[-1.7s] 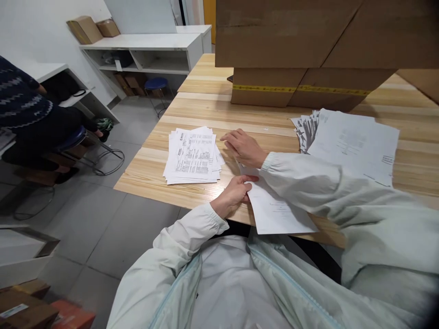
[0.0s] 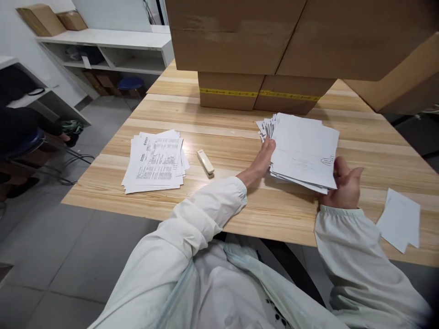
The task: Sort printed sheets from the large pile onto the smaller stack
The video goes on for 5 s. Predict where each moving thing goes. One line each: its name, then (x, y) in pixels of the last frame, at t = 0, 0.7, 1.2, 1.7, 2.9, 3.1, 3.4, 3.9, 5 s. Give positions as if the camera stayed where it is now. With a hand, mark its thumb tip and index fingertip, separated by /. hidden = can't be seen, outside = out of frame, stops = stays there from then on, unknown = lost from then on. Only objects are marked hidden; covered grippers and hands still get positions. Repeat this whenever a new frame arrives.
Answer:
paper set with dense printed tables: (157, 159) (157, 159) (157, 159) (157, 159) (155, 156) (155, 156) (155, 157) (147, 155) (155, 161)
right hand: (364, 160)/(333, 154) (341, 162)/(346, 148) (192, 188)/(188, 186) (173, 167)/(173, 165) (161, 167)/(162, 169) (159, 169)/(162, 169) (159, 172)/(164, 169) (165, 177)/(174, 154) (154, 170)/(164, 176)

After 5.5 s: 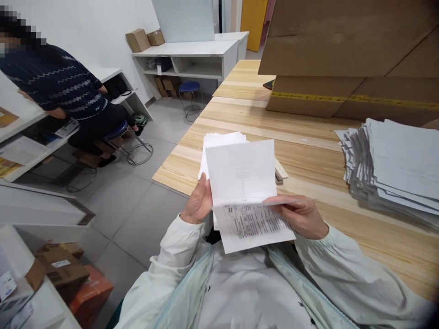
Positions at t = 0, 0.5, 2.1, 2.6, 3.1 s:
paper set with dense printed tables: (252, 219) (315, 181) (344, 194) (334, 192) (323, 224)
left hand: (206, 170)/(225, 172) (231, 175)/(238, 171) (304, 197)/(298, 190) (302, 193)/(288, 163) (298, 218)/(307, 208)
right hand: (270, 207)/(266, 204) (326, 189)/(316, 197) (356, 198)/(355, 192) (347, 195)/(336, 190) (339, 202)/(337, 192)

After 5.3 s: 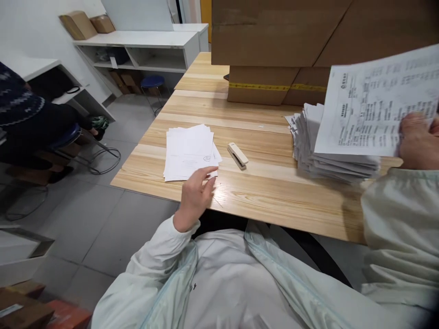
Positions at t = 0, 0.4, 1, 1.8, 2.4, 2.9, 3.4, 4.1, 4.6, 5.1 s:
paper set with dense printed tables: (377, 105) (330, 134) stops
lightly printed paper set with stamp: (190, 153) (190, 153) (188, 151) (186, 145) (188, 144) (187, 145) (182, 148) (203, 175) (215, 203) hidden
left hand: (215, 179)/(219, 171) (203, 178)/(202, 172) (191, 166)/(196, 164) (193, 158)/(194, 164) (192, 158)/(194, 165) (189, 163)/(187, 155) (184, 159)/(185, 155) (144, 175)/(169, 166) (187, 183)/(205, 177) (191, 177)/(202, 169)
right hand: (408, 117)/(393, 123) (300, 145)/(296, 138) (212, 157)/(212, 153) (197, 158)/(197, 156) (192, 167)/(196, 160) (197, 165)/(201, 143) (206, 159)/(201, 160) (225, 181)/(220, 177) (239, 202)/(236, 199) unknown

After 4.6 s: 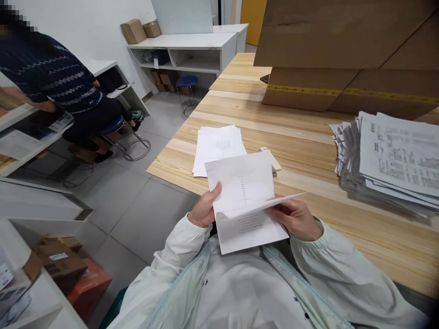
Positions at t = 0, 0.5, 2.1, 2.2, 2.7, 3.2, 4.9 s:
lightly printed paper set with stamp: (247, 206) hidden (306, 191) (311, 219) (309, 206) (315, 210) (412, 156)
left hand: (219, 181)/(235, 177) (222, 175)/(232, 169) (278, 195)/(263, 168) (288, 209)/(286, 191) (287, 203)/(297, 196) (284, 199)/(292, 191) (230, 180)/(230, 171)

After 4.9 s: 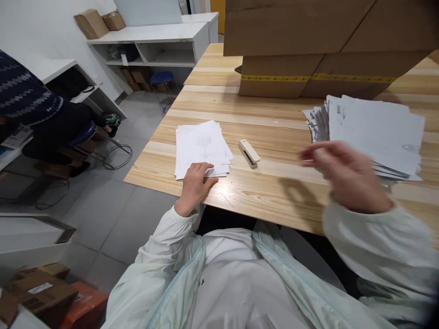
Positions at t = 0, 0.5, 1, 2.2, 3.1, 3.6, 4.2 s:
white paper set with faint text: (202, 146) (199, 147) (200, 150) (205, 152) (232, 190) (254, 180) (275, 178)
left hand: (214, 178)/(213, 169) (219, 175)/(214, 169) (194, 165)/(190, 149) (204, 169)/(205, 172) (206, 172)/(215, 166) (206, 171)/(214, 163) (239, 179)/(256, 175)
right hand: (291, 159)/(282, 161) (233, 167)/(231, 165) (231, 165)/(229, 163) (223, 147)/(221, 155) (255, 183)/(254, 186) unknown

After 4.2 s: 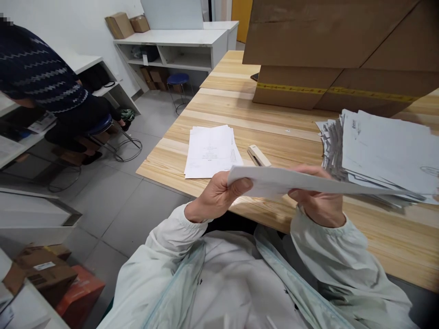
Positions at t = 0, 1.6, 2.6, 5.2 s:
white paper set with faint text: (288, 181) (306, 206) (293, 210) (385, 153)
left hand: (253, 179)/(267, 178) (292, 209)/(295, 198) (279, 199)/(288, 190) (238, 178)/(238, 169)

